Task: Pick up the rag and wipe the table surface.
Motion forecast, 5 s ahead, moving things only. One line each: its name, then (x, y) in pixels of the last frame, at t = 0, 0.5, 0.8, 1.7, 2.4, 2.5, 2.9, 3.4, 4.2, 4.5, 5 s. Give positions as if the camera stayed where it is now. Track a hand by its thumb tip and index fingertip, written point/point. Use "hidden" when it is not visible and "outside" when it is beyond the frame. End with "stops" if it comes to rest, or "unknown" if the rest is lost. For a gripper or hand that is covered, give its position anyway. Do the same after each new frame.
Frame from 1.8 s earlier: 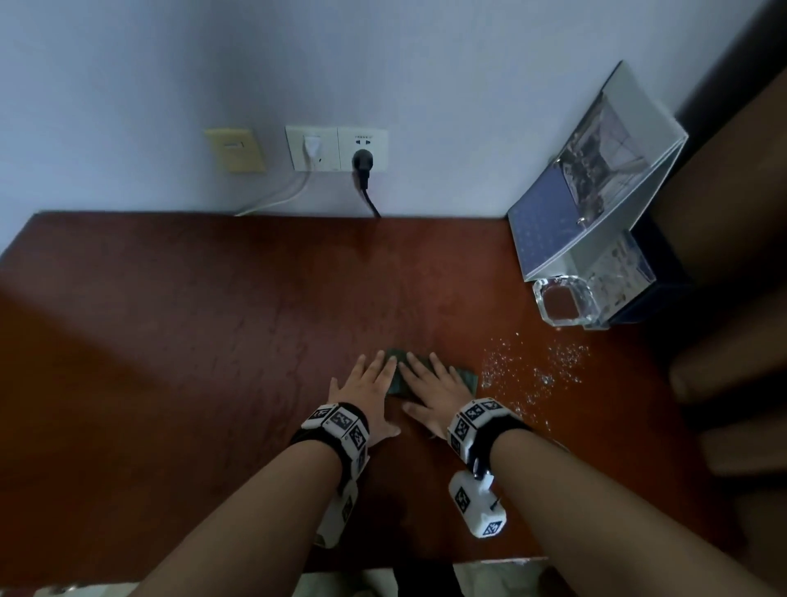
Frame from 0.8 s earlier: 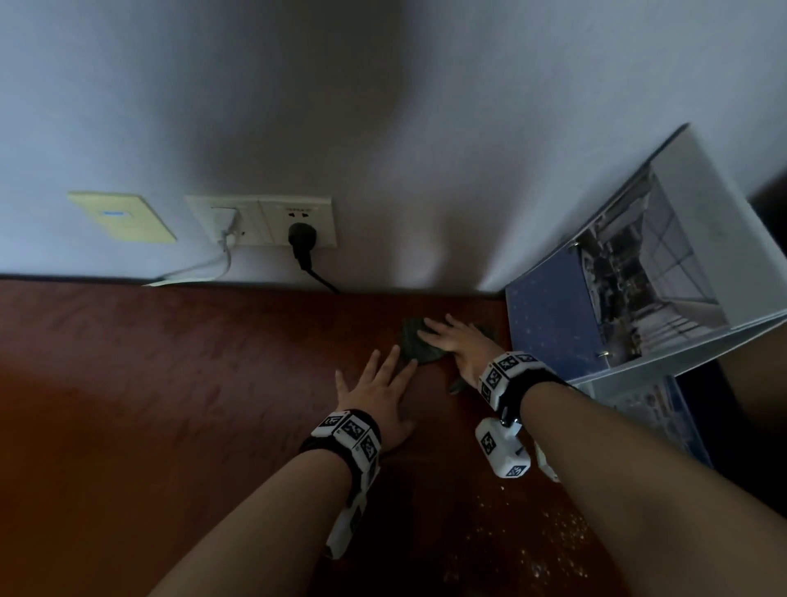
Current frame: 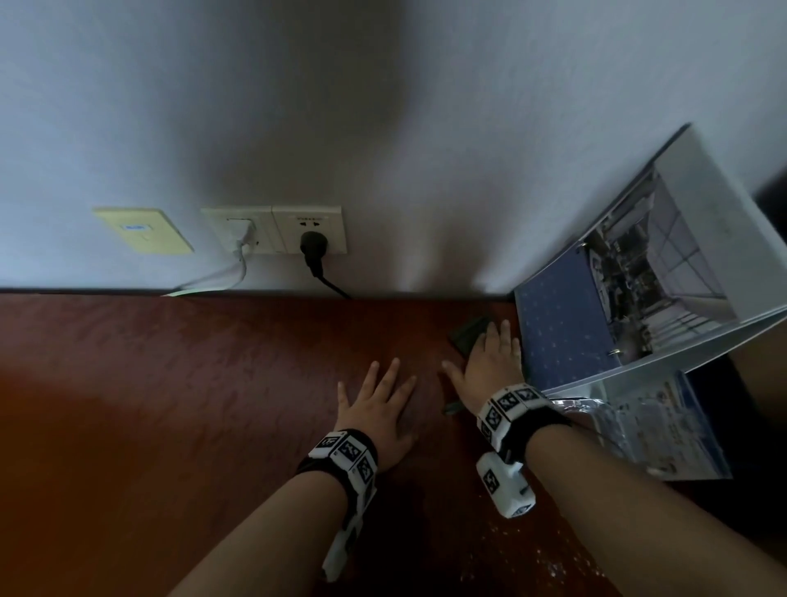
dark green rag: (477, 345) (482, 315) (463, 329) (472, 328) (447, 417) (445, 432) (438, 490) (454, 393) (440, 495) (437, 562) outside
left hand: (418, 432)/(415, 374) (410, 449)/(411, 379) (410, 452)/(414, 379) (410, 467)/(411, 379) (400, 459)/(403, 393) (406, 487)/(395, 410) (389, 569)/(391, 453) (390, 569)/(392, 450) (389, 561)/(377, 472) outside/(375, 518) outside/(369, 543)
right hand: (445, 360)/(484, 327) (457, 322)/(498, 301) (447, 341)/(457, 307) (464, 349)/(463, 312) (441, 447)/(416, 415) (442, 464)/(412, 434) (459, 501)/(415, 496) (472, 397)/(444, 363) (421, 536)/(406, 484) (425, 594)/(399, 550) outside/(424, 582)

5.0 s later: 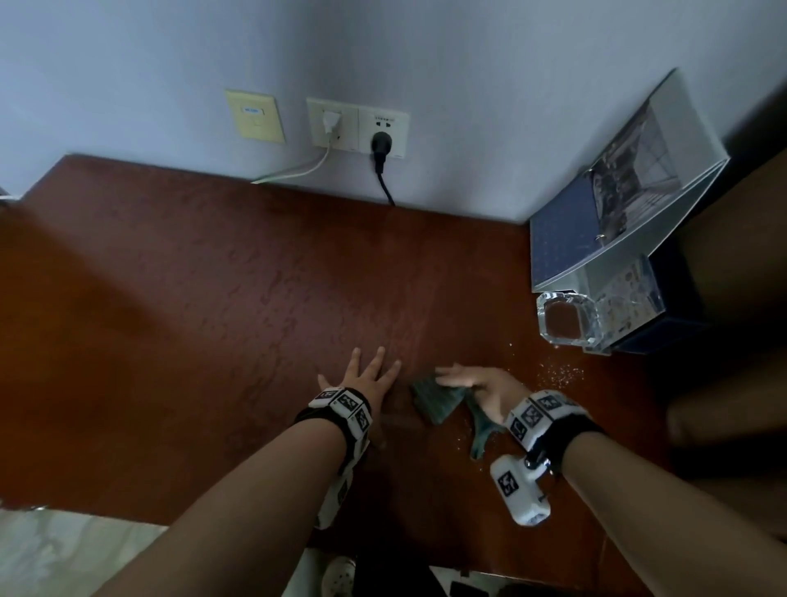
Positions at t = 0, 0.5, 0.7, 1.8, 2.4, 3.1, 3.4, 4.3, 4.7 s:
dark green rag: (455, 401) (462, 351) (455, 379) (456, 380) (447, 472) (439, 562) (456, 457) (452, 381) (469, 308)
left hand: (381, 454)/(396, 365) (381, 454)/(398, 364) (380, 453)/(397, 366) (364, 510)/(394, 410) (365, 509)/(395, 409) (365, 504)/(372, 422) (368, 497)/(378, 411) (418, 371)/(422, 337) (443, 327)/(442, 299)
right hand: (464, 393)/(438, 377) (447, 379)/(441, 335) (444, 408)/(431, 366) (473, 384)/(454, 355) (440, 500)/(419, 461) outside/(412, 557) (470, 458)/(448, 430) (422, 403)/(411, 369) (450, 319)/(439, 296)

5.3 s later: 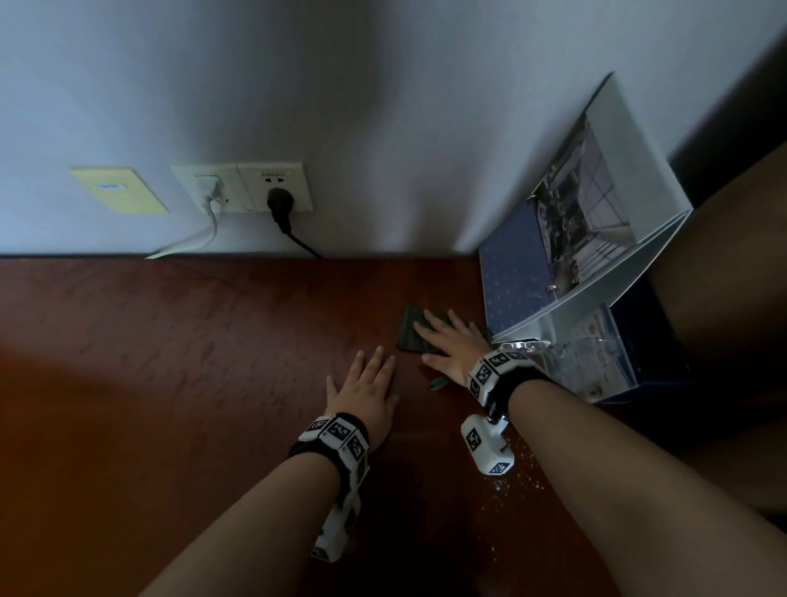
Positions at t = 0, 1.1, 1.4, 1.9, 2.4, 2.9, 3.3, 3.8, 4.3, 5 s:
dark green rag: (437, 334) (445, 397) (440, 390) (449, 424) (452, 543) (459, 424) (457, 514) (466, 591) (464, 503) outside
left hand: (395, 392)/(392, 354) (394, 437)/(392, 391) (396, 434)/(394, 388) (392, 448)/(390, 401) (398, 501)/(396, 445) (391, 587)/(394, 462) (388, 583)/(396, 469) outside/(403, 527) outside/(403, 526) outside/(395, 537)
right hand: (420, 354)/(413, 321) (418, 417)/(426, 373) (430, 409)/(425, 372) (431, 454)/(421, 408) (468, 547)/(426, 528) (433, 459)/(434, 405) (450, 541)/(425, 496) (479, 575)/(442, 557) (428, 548)/(431, 483) outside

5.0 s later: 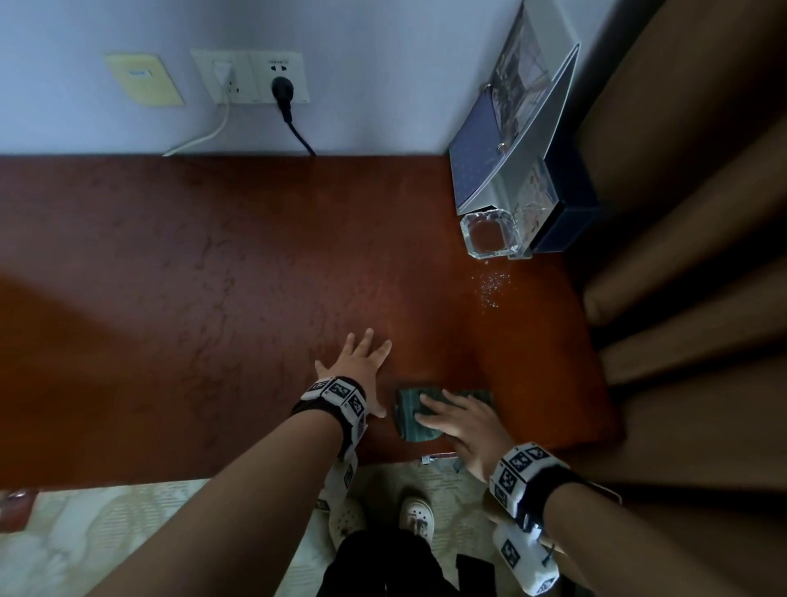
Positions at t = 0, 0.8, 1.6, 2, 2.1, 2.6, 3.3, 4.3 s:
dark green rag: (437, 414) (445, 412) (535, 329) (554, 306) (557, 295) (530, 283) (478, 306) (469, 315)
left hand: (378, 420)/(387, 343) (374, 414)/(392, 360) (444, 364)/(448, 315) (448, 360)/(436, 296) (442, 363)/(436, 297) (442, 363)/(440, 296) (444, 361)/(431, 291) (440, 376)/(414, 304)
right hand: (450, 435)/(412, 408) (450, 436)/(418, 412) (522, 342)/(533, 313) (526, 315)/(555, 293) (528, 302)/(557, 281) (499, 293)/(530, 269) (475, 318)/(456, 289) (453, 333)/(438, 308)

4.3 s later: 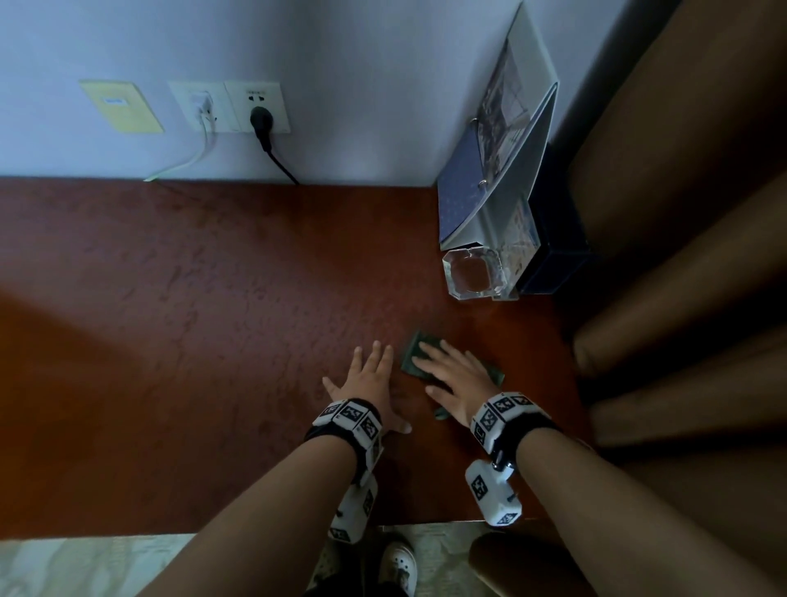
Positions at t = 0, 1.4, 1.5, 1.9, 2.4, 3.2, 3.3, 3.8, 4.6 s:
dark green rag: (445, 363) (487, 381) (476, 391) (437, 459) (552, 437) (484, 444) (449, 445) (441, 457) (367, 449)
left hand: (409, 431)/(388, 347) (411, 468)/(407, 383) (411, 468)/(405, 385) (395, 506)/(398, 412) (392, 515)/(400, 416) (390, 513)/(390, 422) (380, 514)/(379, 425) (322, 527)/(320, 431) (265, 473)/(255, 420)
right hand: (426, 383)/(413, 353) (454, 406)/(463, 362) (449, 415)/(452, 371) (447, 479)/(409, 454) (557, 451)/(555, 416) (440, 457)/(487, 421) (404, 464)/(450, 422) (419, 482)/(440, 436) (340, 461)/(369, 412)

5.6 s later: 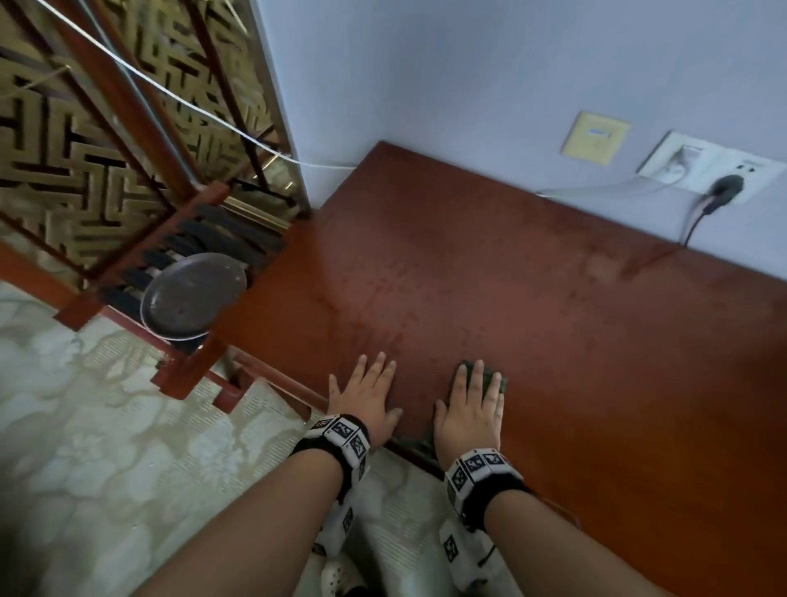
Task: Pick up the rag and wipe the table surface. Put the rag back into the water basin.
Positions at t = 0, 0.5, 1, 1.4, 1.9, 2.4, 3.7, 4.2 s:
dark green rag: (475, 395) (338, 336) (278, 315) (280, 312) (252, 298) (192, 264) hidden hidden
left hand: (399, 404)/(391, 357) (280, 366)/(268, 328) (243, 338)/(227, 307) (286, 323)/(244, 292) (250, 305)/(231, 322) (183, 279)/(182, 289) (156, 216)/(151, 192) (258, 162)/(263, 135)
right hand: (435, 397)/(462, 364) (306, 337)/(333, 305) (259, 297)/(282, 268) (286, 313)/(250, 274) (251, 294)/(248, 276) (201, 244)/(201, 233) (167, 212)/(159, 182) (261, 170)/(273, 138)

